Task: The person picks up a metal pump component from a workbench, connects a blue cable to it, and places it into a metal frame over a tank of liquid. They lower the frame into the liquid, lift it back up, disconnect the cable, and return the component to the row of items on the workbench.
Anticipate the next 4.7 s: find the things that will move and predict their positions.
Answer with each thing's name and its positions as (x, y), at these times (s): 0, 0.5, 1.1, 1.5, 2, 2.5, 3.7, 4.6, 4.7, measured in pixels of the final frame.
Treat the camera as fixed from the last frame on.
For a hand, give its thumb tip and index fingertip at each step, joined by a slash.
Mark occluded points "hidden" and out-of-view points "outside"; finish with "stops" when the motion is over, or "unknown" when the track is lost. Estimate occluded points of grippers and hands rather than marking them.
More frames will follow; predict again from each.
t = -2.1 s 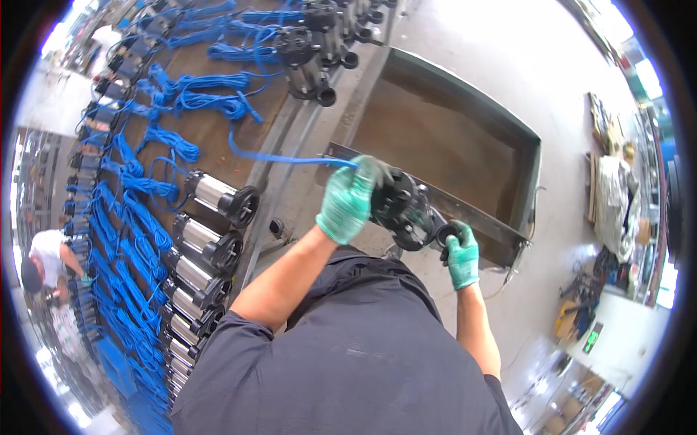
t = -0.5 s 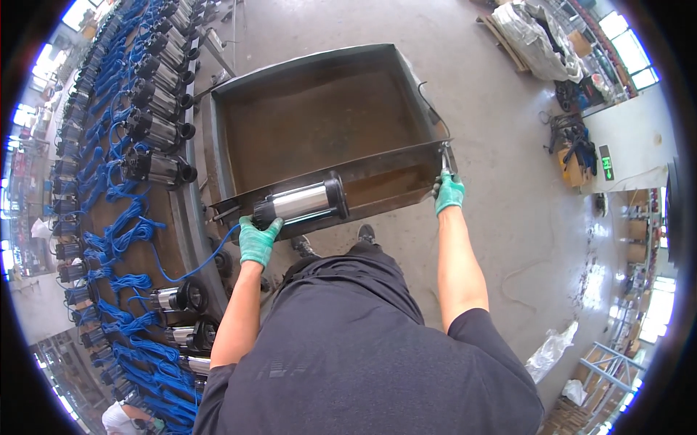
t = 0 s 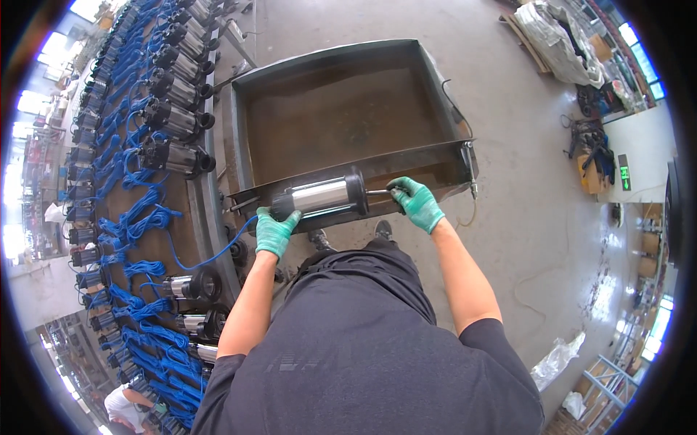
right hand: (392, 191)/(389, 188) (385, 185)/(383, 184) (389, 181)/(386, 191) (389, 172)/(380, 186) (383, 171)/(391, 191) (389, 194)/(393, 194) (390, 176)/(386, 186) (400, 200)/(399, 186) (401, 201)/(398, 176)

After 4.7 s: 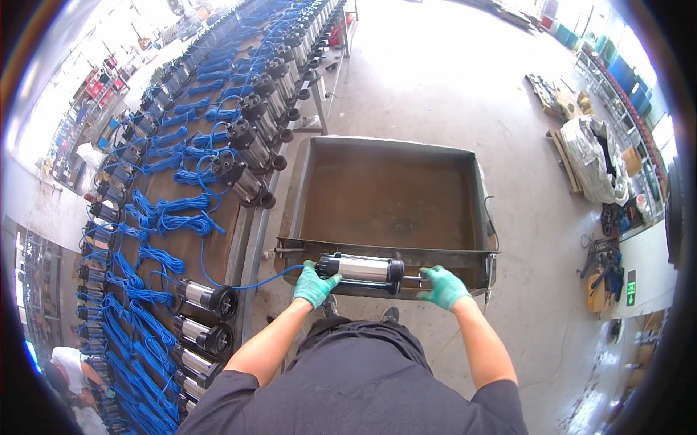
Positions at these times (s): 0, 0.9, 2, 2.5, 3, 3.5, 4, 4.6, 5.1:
metal T-handle test fitting: (289, 250) (289, 250) (289, 250) (289, 250) (289, 250) (289, 251) (291, 253) (297, 265) (300, 265)
metal air gun with hose: (491, 271) (484, 276) (434, 287) (461, 280) (495, 271) stops
left hand: (340, 276)/(320, 265) (348, 278)/(322, 265) (332, 277)/(312, 264) (330, 277)/(312, 265) (341, 278)/(314, 263) (275, 254)/(276, 245) (281, 259)/(284, 253) (289, 260)/(292, 260) (294, 259)/(302, 262)
right hand: (423, 292)/(427, 270) (477, 262)/(478, 259) (432, 273)/(427, 275) (458, 274)/(458, 268) (493, 256)/(498, 258) (411, 250)/(419, 238) (397, 251)/(398, 244) stops

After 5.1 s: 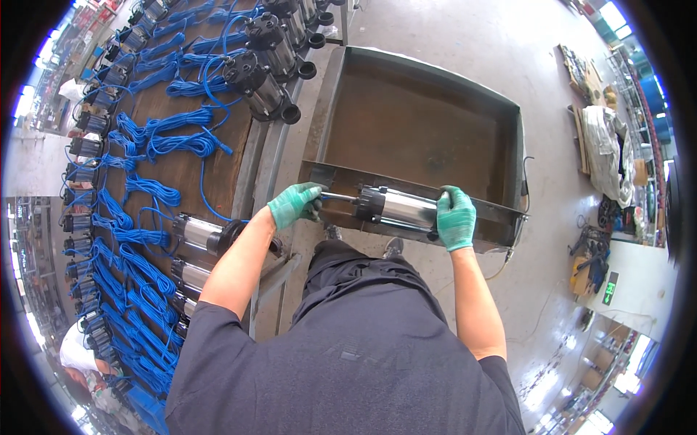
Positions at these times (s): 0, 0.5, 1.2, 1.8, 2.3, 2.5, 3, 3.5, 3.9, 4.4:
left hand: (321, 185)/(327, 189) (328, 196)/(334, 184) (320, 197)/(325, 177) (317, 199)/(318, 189) (320, 191)/(318, 183) (325, 188)/(317, 192) (324, 196)/(321, 190) (321, 195)/(310, 187) (322, 196)/(322, 190) (320, 201)/(321, 197)

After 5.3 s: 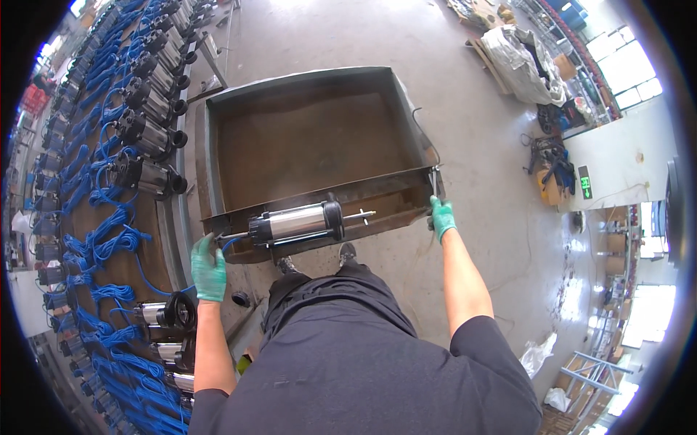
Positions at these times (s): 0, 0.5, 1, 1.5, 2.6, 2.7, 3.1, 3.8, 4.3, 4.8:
steel and black pump with blue cable: (297, 223) (297, 223) (291, 224) (292, 224) (299, 223) (299, 223) (299, 223) (299, 223) (306, 217) (325, 154)
metal T-handle test fitting: (231, 237) (231, 237) (231, 237) (231, 237) (231, 237) (231, 237) (231, 237) (231, 237) (230, 233) (257, 162)
metal air gun with hose: (437, 189) (270, 234) (209, 254) (211, 251) (238, 222) (251, 215) (435, 191) (439, 184) (439, 172) (439, 172)
left hand: (220, 248)/(212, 231) (253, 209)/(258, 194) (200, 232)/(210, 241) (213, 225)/(221, 236) (209, 198)/(226, 201) (222, 188)/(242, 191) (312, 207)/(320, 207) (219, 269)/(205, 259) (178, 268)/(174, 273) (237, 191)/(230, 203)
right hand: (439, 200)/(441, 204) (284, 254)/(285, 241) (321, 208)/(322, 199) (323, 202)/(323, 198) (322, 235)/(319, 218) (321, 243)/(318, 224) (436, 221)/(439, 217) (420, 196)/(427, 188) (351, 197)/(346, 196) (356, 140)/(359, 132)

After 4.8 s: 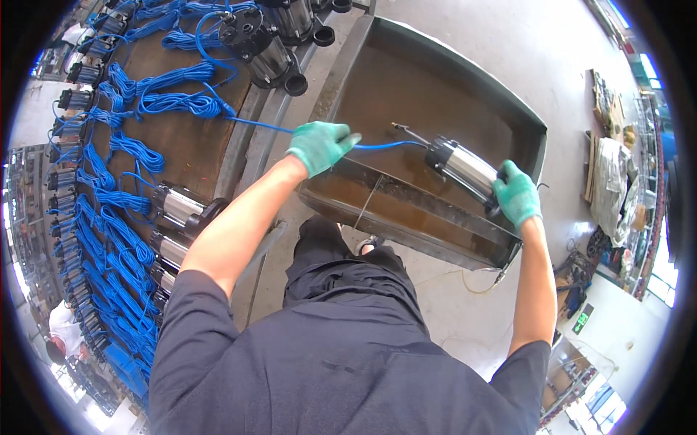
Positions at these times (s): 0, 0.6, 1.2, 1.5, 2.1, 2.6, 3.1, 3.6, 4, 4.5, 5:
steel and black pump with blue cable: (470, 172) (427, 146) (422, 142) stops
metal T-handle test fitting: (411, 133) (376, 125) stops
left hand: (358, 137)/(340, 142) (355, 131)/(344, 137) (349, 129)/(336, 136) (346, 128)/(331, 135) (338, 124)/(325, 129) (337, 124)/(324, 130) (337, 124)/(324, 130) (337, 124)/(323, 129) (335, 124)/(323, 129) (336, 124)/(323, 128) (337, 123)/(336, 112)
right hand: (498, 179)/(503, 173) (452, 149)/(457, 139) (507, 199)/(510, 194) (508, 196)/(510, 195) stops

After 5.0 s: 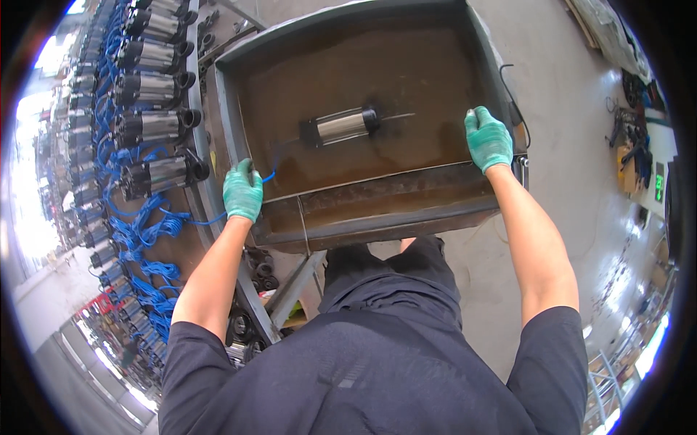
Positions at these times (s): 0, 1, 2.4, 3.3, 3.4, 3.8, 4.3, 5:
steel and black pump with blue cable: (340, 127) (357, 129) (343, 137) (317, 150) (316, 164) (312, 217) (345, 220) (357, 209)
metal T-handle test fitting: (399, 116) (399, 133) (388, 143) (395, 159) (389, 180) (404, 210) (418, 215) (428, 211)
metal T-handle test fitting: (288, 142) hidden hidden hidden (228, 172) (238, 228) (270, 234) (293, 212)
left hand: (256, 171)/(251, 162) (358, 128)/(349, 127) (340, 141)/(331, 141) (309, 150)/(291, 167) (319, 160)/(298, 177) (376, 217)/(352, 225) (360, 234)/(344, 220) (268, 207)/(277, 223)
right hand: (472, 110)/(477, 116) (469, 111)/(472, 118) (469, 110)/(472, 118) (404, 158)/(403, 131) (393, 173)/(392, 148) (415, 200)/(406, 194) (428, 203)/(420, 198) (437, 206)/(430, 205)

